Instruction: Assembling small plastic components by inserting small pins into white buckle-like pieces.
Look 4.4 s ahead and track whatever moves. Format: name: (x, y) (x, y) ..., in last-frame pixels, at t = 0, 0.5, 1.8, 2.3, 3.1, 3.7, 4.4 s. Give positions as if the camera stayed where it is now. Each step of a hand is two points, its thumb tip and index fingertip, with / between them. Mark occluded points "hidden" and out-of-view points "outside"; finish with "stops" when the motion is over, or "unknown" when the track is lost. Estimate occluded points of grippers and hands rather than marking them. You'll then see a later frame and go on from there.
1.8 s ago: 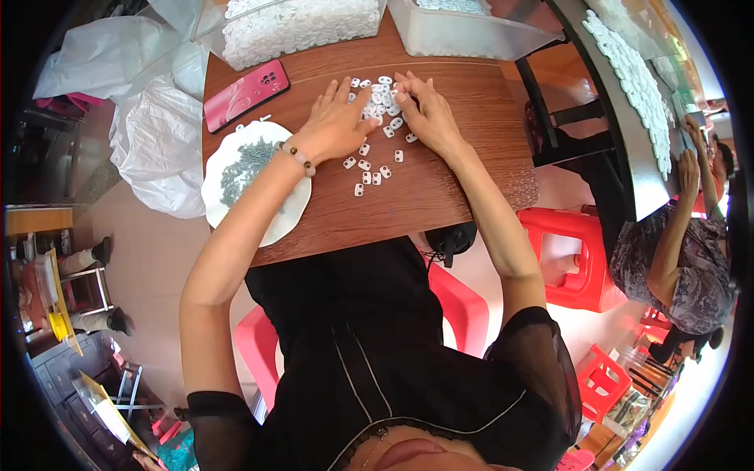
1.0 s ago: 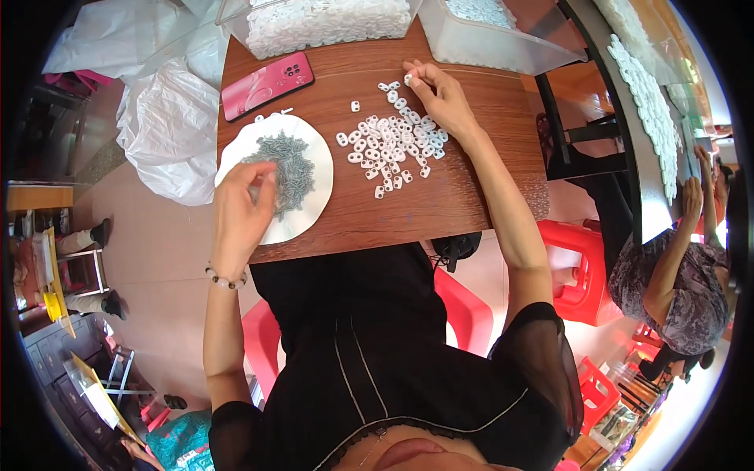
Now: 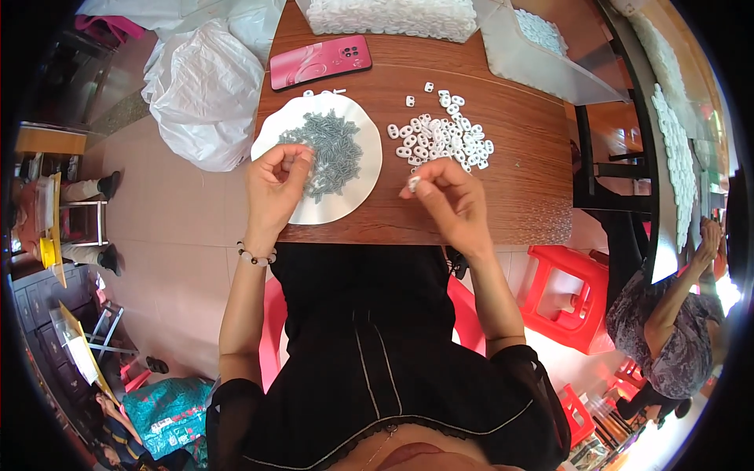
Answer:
small white buckle insert: (413, 184) (357, 187) (405, 229) (409, 241) stops
left hand: (308, 156)/(312, 154) (346, 181)/(350, 174) (386, 226)/(390, 223) (398, 231)/(400, 230) stops
right hand: (421, 183)/(416, 181) (364, 188)/(357, 182) (412, 231)/(406, 229) (415, 240)/(416, 247) (414, 243)/(416, 247) (411, 239)/(412, 245) (409, 241)/(409, 245)

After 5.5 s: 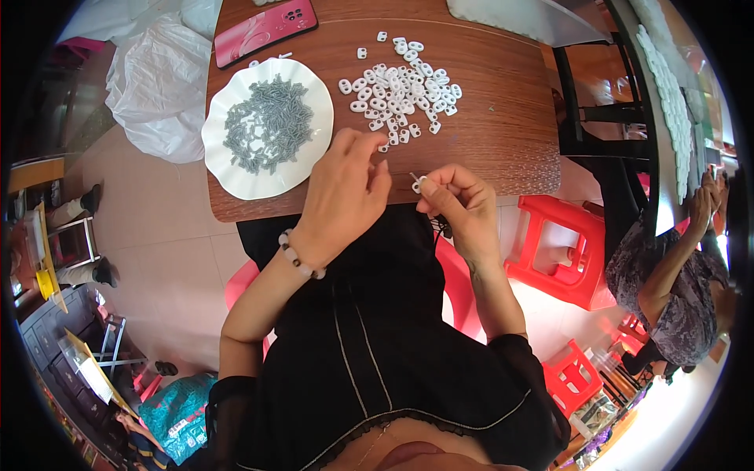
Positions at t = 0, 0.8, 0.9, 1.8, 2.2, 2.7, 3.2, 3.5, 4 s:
small white buckle insert: (418, 185) (432, 189) (433, 183) (410, 182) (408, 179) (400, 199) (397, 206) stops
small metal spring pin: (413, 177) (427, 181) (428, 174) (404, 171) (402, 169) (392, 192) (390, 200) stops
white oval buckle shell: hidden hidden (408, 90) (393, 177) (389, 183) (376, 187) (378, 191) stops
left hand: (381, 163)/(384, 144) (414, 92)/(410, 84) (411, 94)/(411, 89) (386, 173)/(398, 160) (385, 185)/(396, 176) (364, 177)/(382, 190) (370, 183)/(380, 198) stops
right hand: (428, 183)/(422, 188) (440, 188)/(436, 192) (441, 183)/(436, 186) (422, 179)/(410, 184) (422, 174)/(408, 183) (409, 195)/(408, 201) (405, 204)/(405, 208) stops

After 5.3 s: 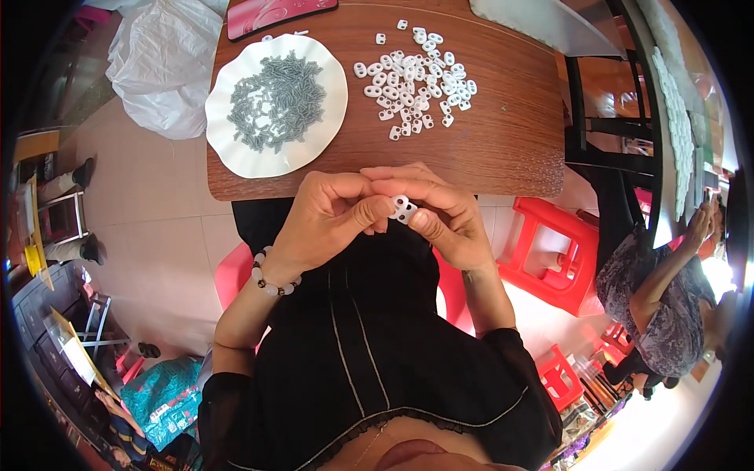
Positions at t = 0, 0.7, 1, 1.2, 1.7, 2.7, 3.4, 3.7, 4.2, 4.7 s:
small white buckle insert: (408, 212) (409, 231) (412, 238) (414, 244) (414, 238) (406, 197) (402, 193) (426, 153) hidden hidden
white oval buckle shell: (398, 206) (403, 226) (407, 234) (409, 241) (412, 237) (403, 195) (399, 192) (426, 153) hidden hidden
left hand: (391, 204)/(392, 211) (396, 224)/(397, 230) (400, 233)/(401, 238) (399, 243)/(408, 235) (403, 242)/(406, 250) (391, 186)/(402, 204) (386, 184)/(398, 199) (382, 176)/(401, 188) (368, 185)/(386, 197) unknown
right hand: (412, 218)/(381, 187) (416, 241)/(384, 207) (420, 252)/(386, 219) (422, 259)/(387, 224) (415, 253)/(387, 226) (425, 191)/(385, 174) (417, 197)/(388, 173) (432, 154)/(417, 136) outside (424, 116)/(425, 102)

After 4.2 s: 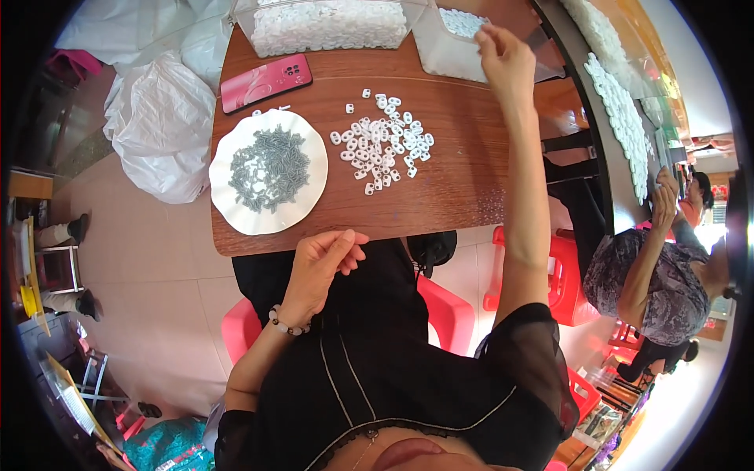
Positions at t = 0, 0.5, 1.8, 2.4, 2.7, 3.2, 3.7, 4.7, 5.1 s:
small white buckle insert: hidden hidden (379, 215) (378, 212) (379, 211) (310, 176) (330, 189) (370, 214) (375, 223)
right hand: (484, 37)/(484, 29) (392, 171)/(391, 158) (380, 219)/(375, 212) (384, 208)/(380, 203) (380, 212)/(374, 203) (316, 181)/(313, 174) (293, 168)/(294, 166) (376, 211)/(373, 201) (381, 218)/(377, 216)

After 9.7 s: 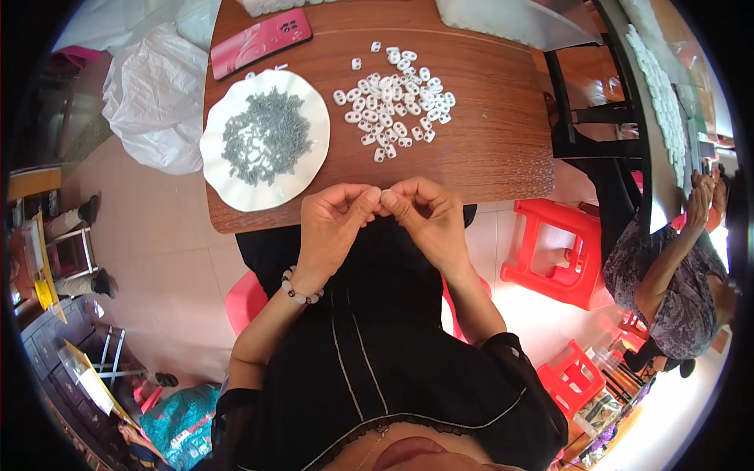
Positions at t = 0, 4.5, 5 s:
small white buckle insert: (384, 192) (390, 208) (388, 195)
right hand: (386, 200)/(385, 199) (395, 213)/(403, 209) (395, 204)/(400, 195)

